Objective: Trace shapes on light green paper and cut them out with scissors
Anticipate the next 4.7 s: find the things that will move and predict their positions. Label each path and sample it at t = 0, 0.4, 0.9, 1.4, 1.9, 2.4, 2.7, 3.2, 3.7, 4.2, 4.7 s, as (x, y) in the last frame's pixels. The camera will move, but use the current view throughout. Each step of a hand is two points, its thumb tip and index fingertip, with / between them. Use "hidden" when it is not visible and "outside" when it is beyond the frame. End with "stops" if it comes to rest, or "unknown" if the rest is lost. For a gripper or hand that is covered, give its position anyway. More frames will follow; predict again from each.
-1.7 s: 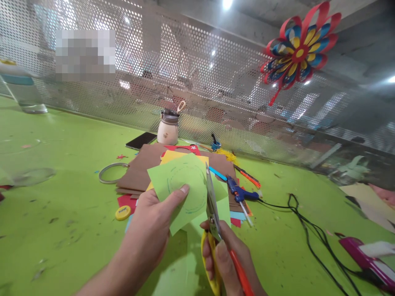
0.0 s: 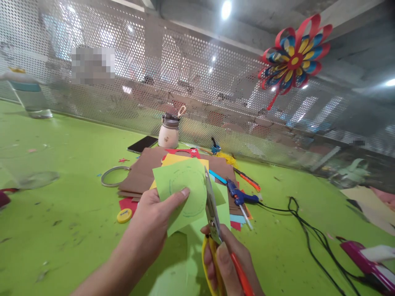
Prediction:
light green paper with traced circle: (185, 192) (184, 192) (186, 193) (185, 194) (186, 194) (188, 196) (187, 196) (185, 196) (188, 200) (186, 200) (182, 198)
left hand: (195, 190)/(197, 185) (194, 191)/(197, 190) (196, 195)/(199, 189) (195, 195)/(198, 189) (194, 195)/(198, 188) (198, 199)/(201, 190) (198, 197)/(201, 189) (196, 199)/(199, 194) (201, 201)/(204, 198) (198, 202)/(200, 196) (193, 189)/(196, 193)

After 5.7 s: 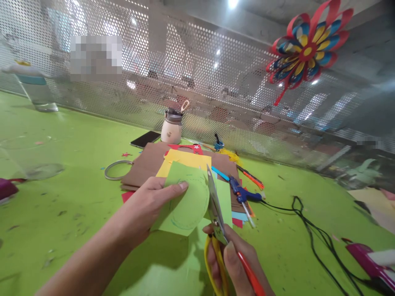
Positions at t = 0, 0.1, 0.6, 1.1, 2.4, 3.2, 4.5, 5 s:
light green paper with traced circle: (185, 198) (185, 198) (183, 196) (183, 198) (178, 200) (179, 203) (181, 200) (195, 184)
scissors with yellow and orange handles: (220, 234) (220, 233) (219, 234) (218, 235) (217, 239) (218, 239) (218, 233) (221, 221)
left hand: (196, 188)/(198, 193) (197, 188)/(198, 194) (195, 186)/(197, 195) (198, 194)/(197, 199) (189, 195)/(189, 201) (192, 198)/(189, 205) (184, 179)/(187, 172) (201, 182)/(193, 168)
right hand: (227, 243)/(204, 236) (226, 242)/(204, 235) (227, 243)/(204, 237) (225, 243)/(203, 237) (223, 246)/(202, 247) (225, 250)/(201, 243) (227, 228)/(209, 235) (229, 213)/(208, 225)

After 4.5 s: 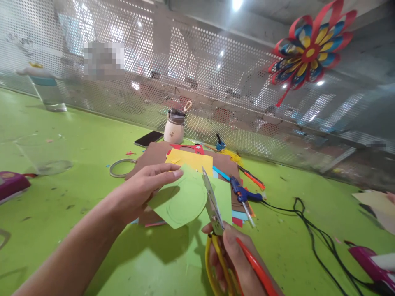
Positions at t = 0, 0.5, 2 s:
light green paper with traced circle: (182, 197) (196, 181) (187, 183)
scissors with yellow and orange handles: (218, 229) (221, 218) (217, 224)
left hand: (185, 176)/(189, 170) (201, 180)/(194, 166) (196, 187)/(196, 198)
right hand: (226, 224)/(208, 232) (229, 210)/(208, 222) (225, 231)/(201, 224)

